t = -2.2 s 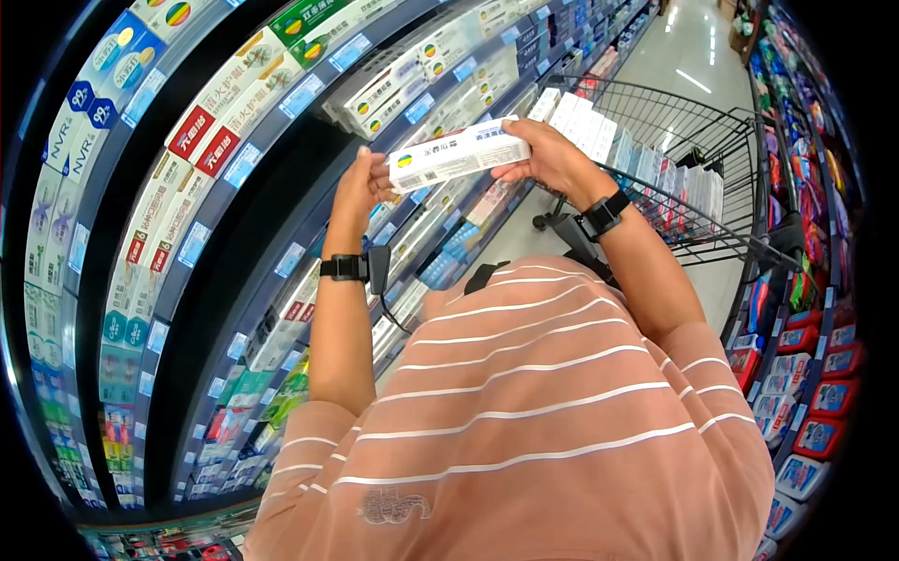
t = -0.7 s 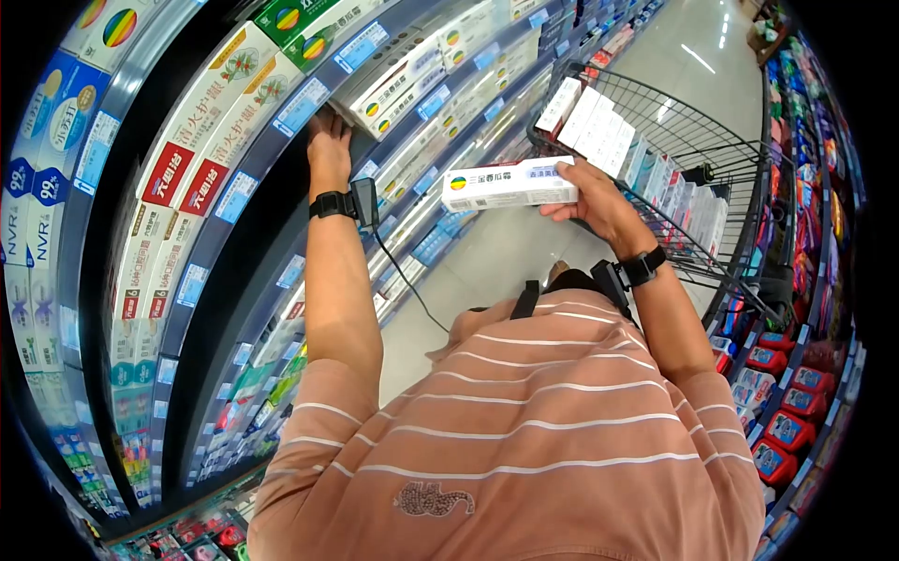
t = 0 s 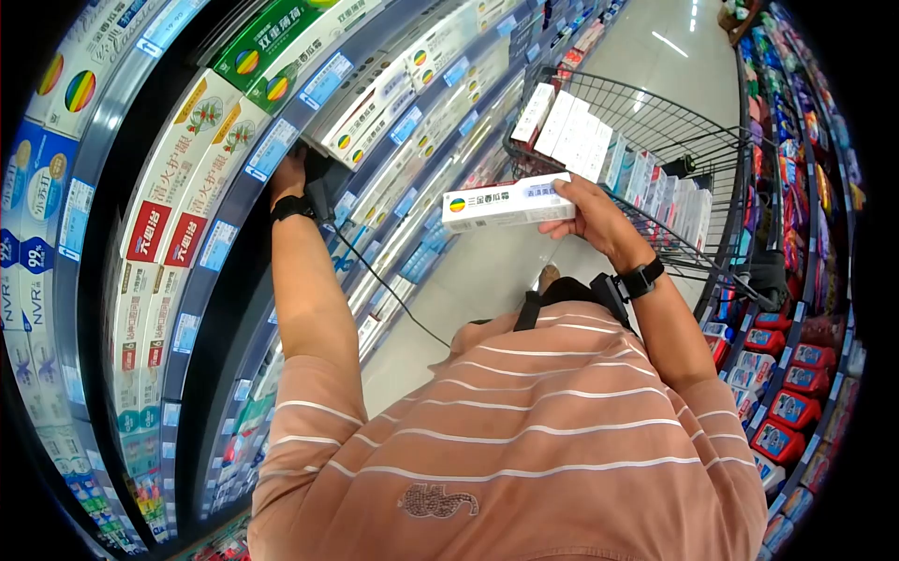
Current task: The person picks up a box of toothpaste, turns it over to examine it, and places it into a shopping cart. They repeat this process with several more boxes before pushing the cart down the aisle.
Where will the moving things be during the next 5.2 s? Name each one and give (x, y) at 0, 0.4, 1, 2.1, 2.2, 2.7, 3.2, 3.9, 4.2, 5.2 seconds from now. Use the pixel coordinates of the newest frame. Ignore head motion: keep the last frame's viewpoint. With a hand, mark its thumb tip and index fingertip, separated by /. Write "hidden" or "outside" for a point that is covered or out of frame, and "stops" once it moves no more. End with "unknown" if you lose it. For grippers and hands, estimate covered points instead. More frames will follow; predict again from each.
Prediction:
white toothpaste box with rainbow logo: (507, 202) (507, 196) (452, 241) (465, 141) (470, 135) (481, 112) (462, 91) (449, 97) (426, 92) (360, 89)
left hand: (276, 139)/(276, 129) (281, 181)/(289, 176) (373, 254)/(407, 258) (378, 169)/(416, 175) (385, 164)/(426, 170) (427, 139)/(430, 139) (418, 118)/(400, 112) (417, 151)/(387, 119) (395, 139)/(363, 121) (322, 128)/(310, 136)
right hand: (558, 181)/(544, 187) (565, 178)/(549, 178) (518, 189)/(488, 210) (519, 85)/(504, 120) (522, 80)/(509, 115) (532, 69)/(519, 89) (519, 54)/(499, 59) (504, 67)/(479, 49) (485, 58)/(457, 42) (397, 42)/(392, 47)

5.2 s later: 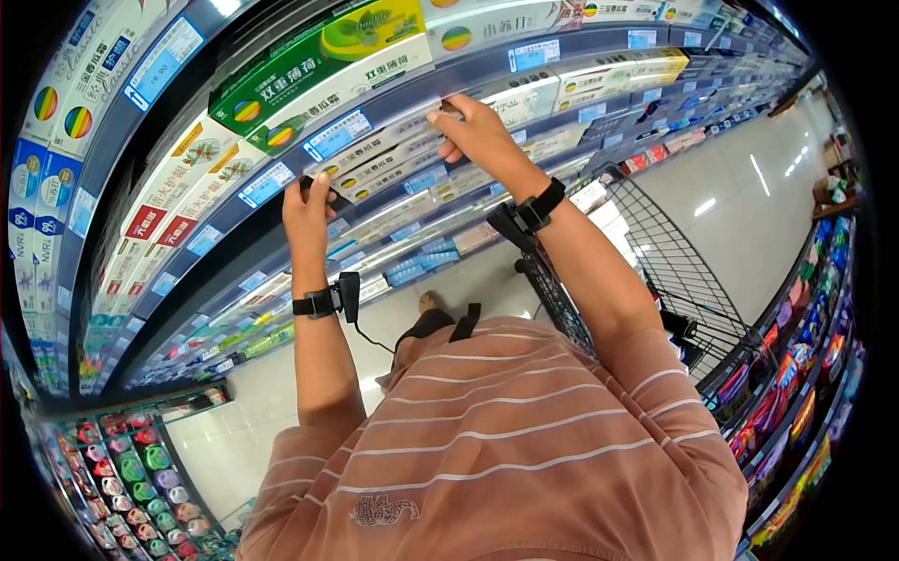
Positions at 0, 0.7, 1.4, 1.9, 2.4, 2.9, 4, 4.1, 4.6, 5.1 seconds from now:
white toothpaste box with rainbow logo: (379, 144) (378, 143) (379, 139) (384, 137) (366, 126) stops
dark wire shopping cart: (649, 285) (649, 285) (649, 285) (649, 285) (649, 285) (659, 323) (621, 313) (617, 313) (609, 344) (597, 394)
left hand: (325, 174)/(317, 169) (321, 161)/(319, 164) (326, 154)/(320, 157) (324, 159)/(311, 157) (441, 287)/(437, 276) (499, 318)/(491, 306) (517, 259)/(533, 250) (517, 261)/(532, 251) (493, 333)/(510, 317) (479, 413)/(492, 404)
right hand: (432, 117)/(433, 110) (431, 105)/(426, 109) (437, 110)/(427, 108) (444, 118)/(437, 108) (562, 277)/(552, 272) (594, 317)/(596, 310) (584, 315)/(584, 324) (583, 316)/(583, 326) (580, 360)/(582, 365) (577, 436)/(590, 434)

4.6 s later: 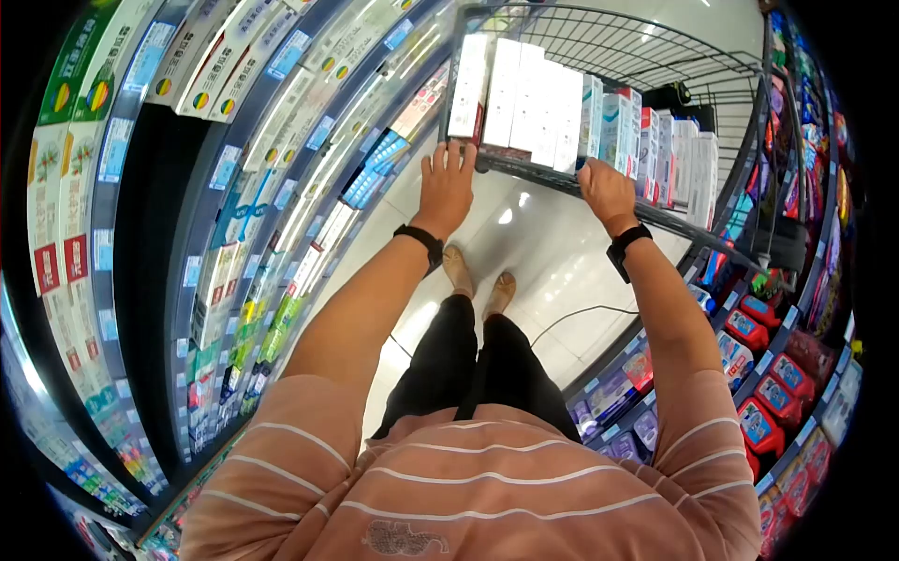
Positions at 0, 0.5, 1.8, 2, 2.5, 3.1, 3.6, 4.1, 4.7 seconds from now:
dark wire shopping cart: (607, 119) (628, 185) (563, 198) (571, 208) (568, 209) (560, 208) (571, 205) (567, 194) (567, 276)
left hand: (462, 180)/(471, 149) (496, 286)/(506, 266) (418, 168)/(411, 158) (416, 161)/(408, 151) (407, 155)/(406, 153) (398, 158)/(394, 152) (402, 146)/(412, 148) (432, 163)/(439, 157) (367, 274)/(374, 258)
right hand: (586, 166)/(592, 173) (631, 264)/(644, 255) (620, 292)/(607, 291) (623, 299)/(613, 295) (621, 295)/(609, 290) (617, 294)/(607, 289) (619, 294)/(606, 291) (608, 294)/(593, 292) (564, 336)/(558, 332)

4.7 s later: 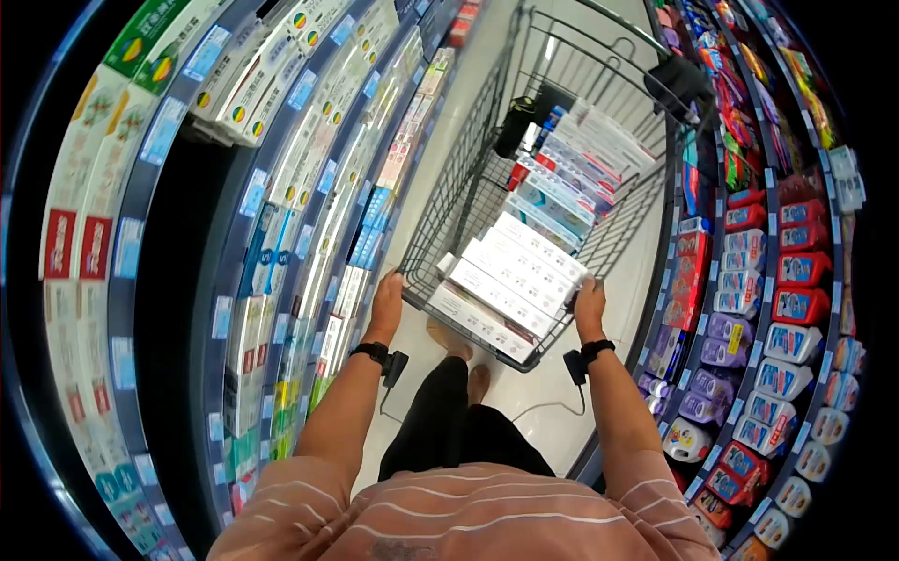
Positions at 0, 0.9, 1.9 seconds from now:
dark wire shopping cart: (548, 189) (508, 286) (487, 337)
left hand: (391, 276)/(393, 270) (372, 368)/(372, 360) (360, 417)/(354, 403)
right hand: (581, 277)/(576, 284) (543, 371)/(540, 373) (521, 410)/(528, 413)

